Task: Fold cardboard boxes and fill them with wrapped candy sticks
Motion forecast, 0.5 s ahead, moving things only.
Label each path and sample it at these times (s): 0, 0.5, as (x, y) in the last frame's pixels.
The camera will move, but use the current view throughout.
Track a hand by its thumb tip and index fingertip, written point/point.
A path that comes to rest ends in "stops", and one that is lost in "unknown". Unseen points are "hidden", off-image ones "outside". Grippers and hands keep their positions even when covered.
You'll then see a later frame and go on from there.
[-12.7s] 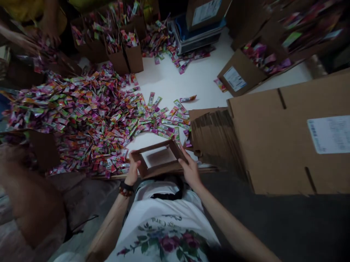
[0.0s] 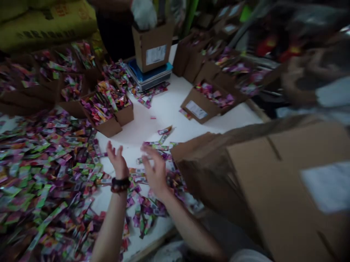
flat cardboard box with white label: (295, 191) outside
left hand: (121, 145)/(111, 140) outside/(248, 204)

